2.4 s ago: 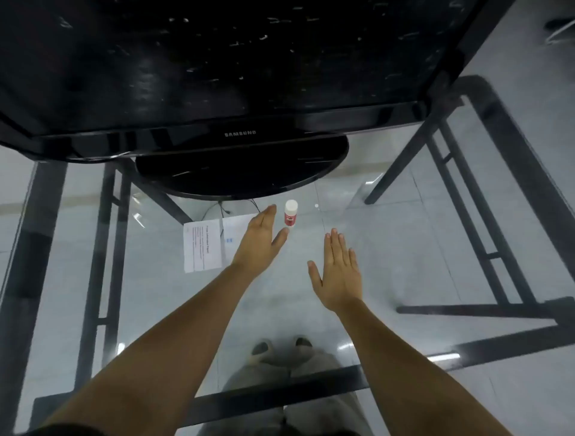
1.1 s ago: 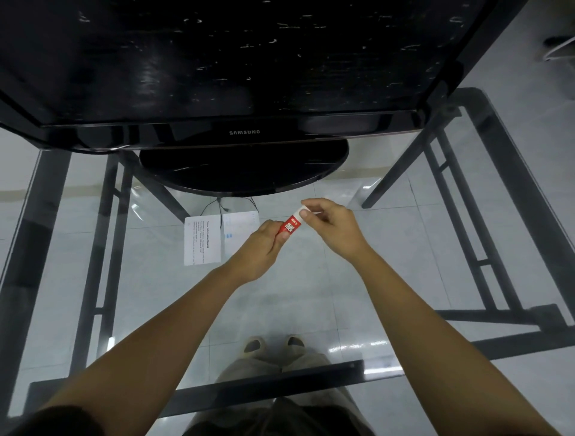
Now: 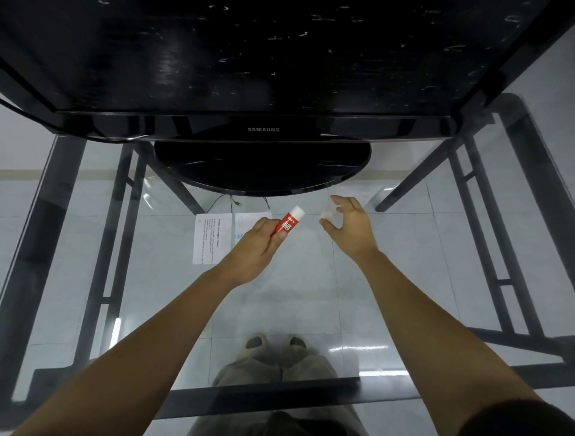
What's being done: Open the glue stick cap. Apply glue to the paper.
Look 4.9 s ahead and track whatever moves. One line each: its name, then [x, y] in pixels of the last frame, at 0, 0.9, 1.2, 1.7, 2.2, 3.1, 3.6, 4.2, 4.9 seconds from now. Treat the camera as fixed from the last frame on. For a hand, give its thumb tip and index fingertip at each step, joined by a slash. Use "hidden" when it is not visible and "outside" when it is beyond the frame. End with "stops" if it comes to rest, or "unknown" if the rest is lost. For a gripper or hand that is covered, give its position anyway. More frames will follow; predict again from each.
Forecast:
red and white glue stick: [287, 223] [303, 222] [303, 224] [302, 226] [306, 226] [307, 231] [306, 229] [308, 232] [303, 231]
left hand: [285, 231]/[285, 224] [286, 236]/[285, 230] [283, 234]/[288, 239] [292, 245]/[283, 242] [288, 245]/[283, 239] [275, 239]/[288, 240] [267, 233]/[283, 234] [271, 232]/[284, 232] [273, 242]/[279, 233]
right hand: [323, 219]/[332, 198] [311, 209]/[304, 227] [313, 210]/[306, 223] [310, 212]/[303, 225] [313, 215]/[305, 225] [313, 223]/[305, 235] [312, 224]/[304, 235] [313, 225]/[304, 235] [304, 224]/[296, 231]

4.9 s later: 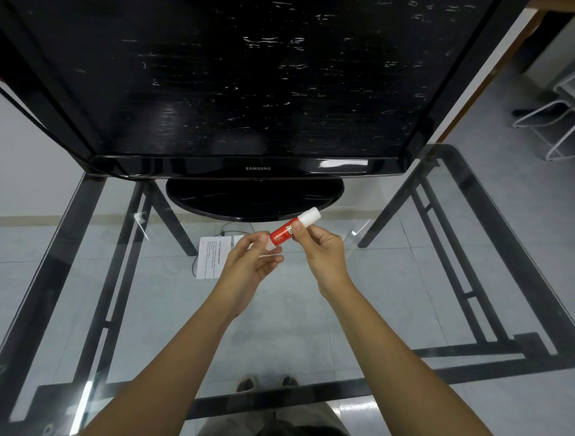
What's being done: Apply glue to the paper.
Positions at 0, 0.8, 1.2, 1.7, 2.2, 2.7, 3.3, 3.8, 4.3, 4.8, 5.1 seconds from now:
red and white glue stick: [291, 229] [230, 219] [211, 221] [228, 252] [236, 260] [252, 272] [256, 273] [255, 274] [264, 275] [260, 263] [266, 275]
white paper with blue marks: [238, 241] [238, 241] [243, 250] [269, 266] [273, 270] stops
left hand: [269, 239]/[273, 235] [213, 233]/[221, 227] [195, 235]/[202, 231] [217, 253]/[221, 247] [237, 259]/[236, 252] [260, 277]/[257, 269] [263, 282]/[262, 272] [261, 283]/[258, 274] [269, 284]/[267, 274] [264, 270]/[261, 262] [270, 284]/[269, 275]
right hand: [292, 223]/[286, 230] [261, 254]/[272, 246] [246, 268]/[263, 252] [267, 284]/[277, 266] [271, 284]/[280, 258] [278, 281]/[282, 255] stops

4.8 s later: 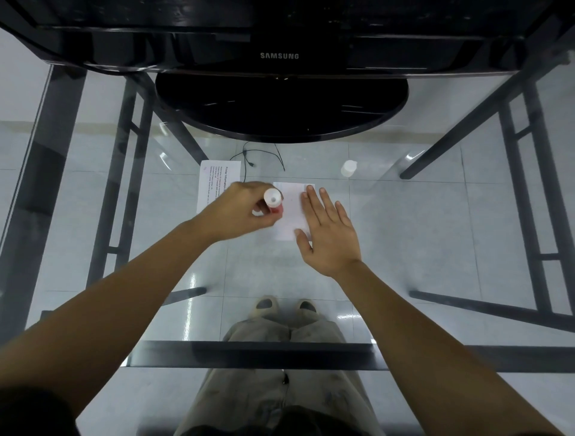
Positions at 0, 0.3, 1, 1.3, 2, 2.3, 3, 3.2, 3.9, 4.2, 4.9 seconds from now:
red and white glue stick: [275, 203] [283, 219] [272, 182] [286, 199] [281, 168] [290, 187] [302, 177] [301, 170] [308, 166] [311, 171] [300, 217]
left hand: [280, 212]/[277, 202] [287, 232]/[287, 219] [280, 197]/[278, 189] [289, 216]/[287, 205] [289, 182]/[284, 173] [296, 203]/[292, 193] [305, 194]/[302, 184] [305, 184]/[302, 172] [312, 180]/[308, 170] [314, 183]/[309, 173] [303, 230]/[305, 217]
right hand: [298, 228]/[306, 192] [297, 228]/[306, 192] [298, 227]/[306, 192] [298, 228]/[306, 192] [297, 227]/[308, 192] [297, 228]/[308, 193] [296, 228]/[310, 202] [296, 228]/[308, 205] [296, 227]/[308, 206] [296, 227]/[307, 206] [313, 234]/[310, 205]

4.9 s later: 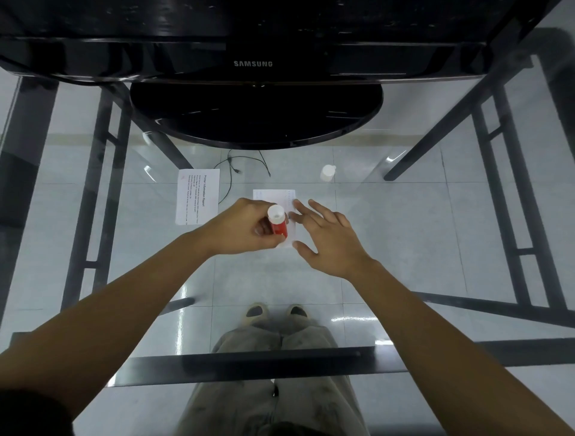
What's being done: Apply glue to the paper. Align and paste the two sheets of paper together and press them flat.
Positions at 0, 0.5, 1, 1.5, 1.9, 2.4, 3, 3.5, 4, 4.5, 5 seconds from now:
red and white glue stick: [279, 224] [278, 208] [254, 204] [264, 195] [305, 154] [316, 153] stops
white paper with blue marks: [273, 217] [273, 217] [273, 217] [273, 217] [273, 217] [273, 217] [273, 217] [273, 217] [279, 216] [315, 210] [323, 202]
white paper with black printed text: [197, 196] [197, 196] [197, 196] [197, 196] [197, 196] [197, 196] [197, 196] [191, 200] [206, 210] [258, 216] [263, 218]
left hand: [283, 237]/[285, 223] [286, 224]/[286, 211] [264, 213]/[252, 199] [263, 196]/[251, 202] [311, 168]/[304, 147] [319, 167]/[313, 145] [236, 195]/[239, 172] [190, 223]/[188, 205] [204, 235]/[204, 217] [257, 237]/[254, 218] [264, 236]/[258, 217]
right hand: [294, 240]/[290, 211] [294, 240]/[291, 211] [295, 240]/[292, 205] [306, 220]/[309, 194] [311, 216]/[333, 186] [310, 217]/[333, 187] [306, 216]/[328, 193] [259, 238]/[290, 216] [270, 239]/[287, 214] [311, 235]/[324, 209] [315, 229]/[341, 211]

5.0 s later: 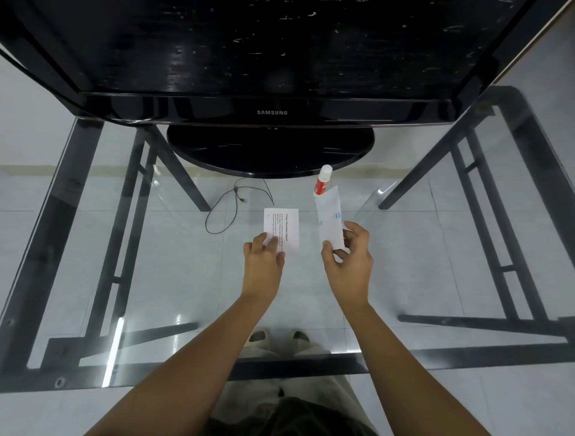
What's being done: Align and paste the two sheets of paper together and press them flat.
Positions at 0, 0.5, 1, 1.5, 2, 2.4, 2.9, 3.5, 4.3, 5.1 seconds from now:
white paper with blue marks: [330, 219] [317, 216] [283, 228] [282, 234] [281, 232] stops
left hand: [279, 249]/[273, 234] [279, 214]/[280, 220] [271, 221]/[274, 222] [269, 224]/[263, 215] [266, 222]/[261, 209] [265, 219]/[260, 209] [266, 219]/[260, 211] [265, 221]/[260, 215] [266, 225]/[262, 215] [269, 264]/[264, 250]
right hand: [324, 241]/[345, 226] [318, 240]/[324, 228] [308, 225]/[318, 217] [298, 225]/[303, 215] [296, 222]/[302, 212] [297, 221]/[303, 213] [297, 221]/[302, 214] [296, 221]/[303, 213] [288, 237]/[294, 211] [288, 238]/[295, 211]

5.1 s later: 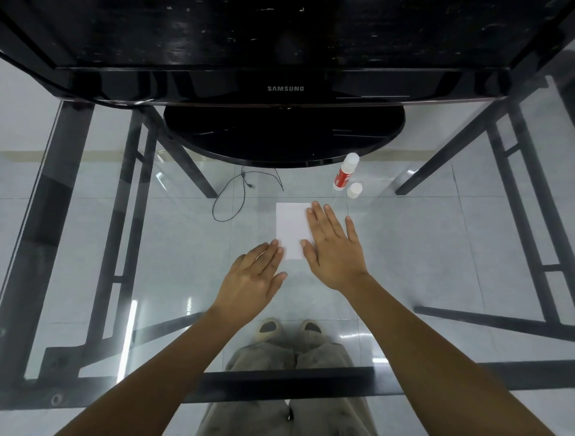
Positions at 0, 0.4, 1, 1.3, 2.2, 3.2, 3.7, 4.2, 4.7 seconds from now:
left hand: [282, 268]/[276, 251] [286, 273]/[281, 249] [278, 260]/[276, 237] [283, 256]/[282, 235] [290, 229]/[285, 200] [281, 232]/[277, 203] stops
right hand: [305, 239]/[311, 206] [303, 239]/[310, 206] [304, 239]/[312, 207] [304, 239]/[312, 206] [304, 238]/[313, 205] [301, 238]/[307, 206] [309, 228]/[312, 197] [300, 227]/[306, 197] [297, 233]/[305, 202]

